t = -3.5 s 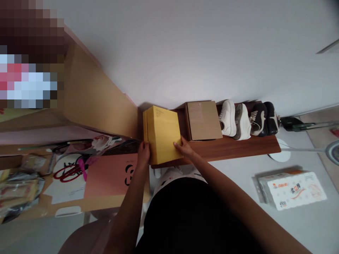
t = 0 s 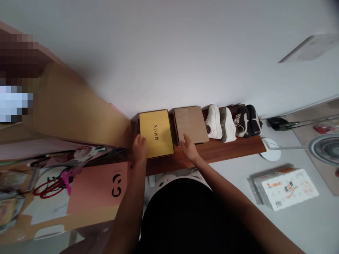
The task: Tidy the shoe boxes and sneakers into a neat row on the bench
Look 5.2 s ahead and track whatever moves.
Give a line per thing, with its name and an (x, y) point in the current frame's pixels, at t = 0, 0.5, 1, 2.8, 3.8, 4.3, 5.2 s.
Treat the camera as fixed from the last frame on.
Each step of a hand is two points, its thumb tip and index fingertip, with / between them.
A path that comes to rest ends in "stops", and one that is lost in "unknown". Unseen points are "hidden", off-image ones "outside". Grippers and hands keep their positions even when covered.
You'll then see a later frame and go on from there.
left hand: (145, 137)/(142, 134) (182, 130)/(176, 129) (184, 131)/(179, 131) unknown

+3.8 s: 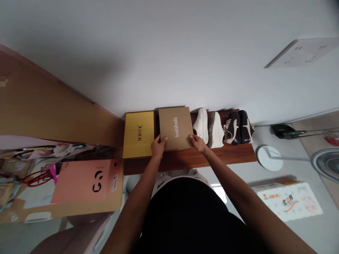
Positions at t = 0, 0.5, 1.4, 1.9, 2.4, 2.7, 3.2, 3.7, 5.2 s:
white sneaker: (216, 131) (216, 131) (214, 130) (215, 128) (212, 126) stops
black sneaker with cream stripe: (232, 128) (232, 128) (232, 128) (232, 128) (232, 128) (232, 128) (232, 128) (230, 127) (225, 121)
black sneaker with cream stripe: (246, 127) (246, 127) (246, 127) (246, 127) (246, 127) (246, 127) (246, 127) (245, 125) (239, 120)
left hand: (166, 138)/(161, 134) (167, 138)/(162, 134) (205, 143)/(195, 134) (204, 142)/(200, 136) (205, 142)/(204, 138) (205, 139)/(205, 137) (205, 139)/(204, 137) (229, 145)/(226, 138) (235, 135)/(233, 136)
right hand: (189, 135)/(188, 139) (186, 136)/(186, 138) (215, 145)/(219, 141) (215, 144)/(216, 141) (214, 143)/(213, 141) (213, 139)/(211, 138) (211, 138)/(209, 138) (248, 136)/(249, 134) (240, 135)/(239, 135)

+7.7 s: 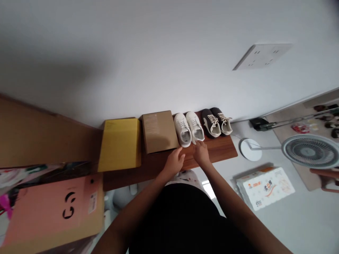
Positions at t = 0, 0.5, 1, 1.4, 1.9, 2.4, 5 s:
yellow shoe box: (121, 144) (121, 144) (121, 144) (121, 144) (121, 144) (121, 144) (113, 151)
white sneaker: (195, 127) (195, 124) (201, 124) (201, 131) stops
left hand: (182, 155)/(182, 149) (184, 132)/(186, 133) (179, 129)/(182, 131) (179, 132)/(179, 134) (220, 132)/(220, 133) (220, 136)/(216, 132) (95, 160)/(95, 154)
right hand: (192, 148)/(191, 144) (190, 131)/(191, 135) (206, 129)/(204, 133) (205, 137)/(202, 140) (227, 129)/(225, 130) (237, 130)/(235, 132) (121, 158)/(132, 149)

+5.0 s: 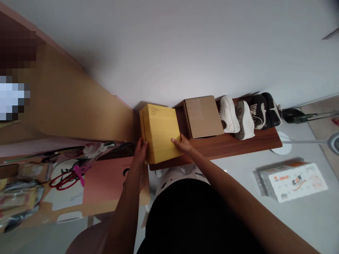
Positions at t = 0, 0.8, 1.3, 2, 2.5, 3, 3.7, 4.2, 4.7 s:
yellow shoe box: (161, 133) (167, 135) (175, 132) (163, 128) (163, 129) (162, 127) stops
left hand: (146, 141)/(142, 136) (159, 142)/(153, 136) (159, 135)/(164, 136) (149, 133)/(150, 134) (152, 131)/(152, 132) (152, 131)/(152, 131) (189, 122)/(183, 119) unknown
right hand: (172, 139)/(174, 133) (173, 141)/(174, 132) (186, 141)/(186, 130) (176, 133)/(174, 128) (174, 132)/(174, 131) (172, 130)/(175, 126) (214, 120)/(213, 115) (211, 120)/(215, 115) (213, 120)/(215, 117)

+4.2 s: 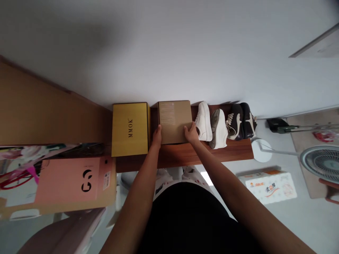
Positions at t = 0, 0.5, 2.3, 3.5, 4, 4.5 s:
right hand: (185, 127)/(192, 121) (186, 127)/(191, 124) (197, 141)/(199, 129) (184, 136)/(183, 130) (183, 135)/(184, 128) (222, 144)/(226, 141)

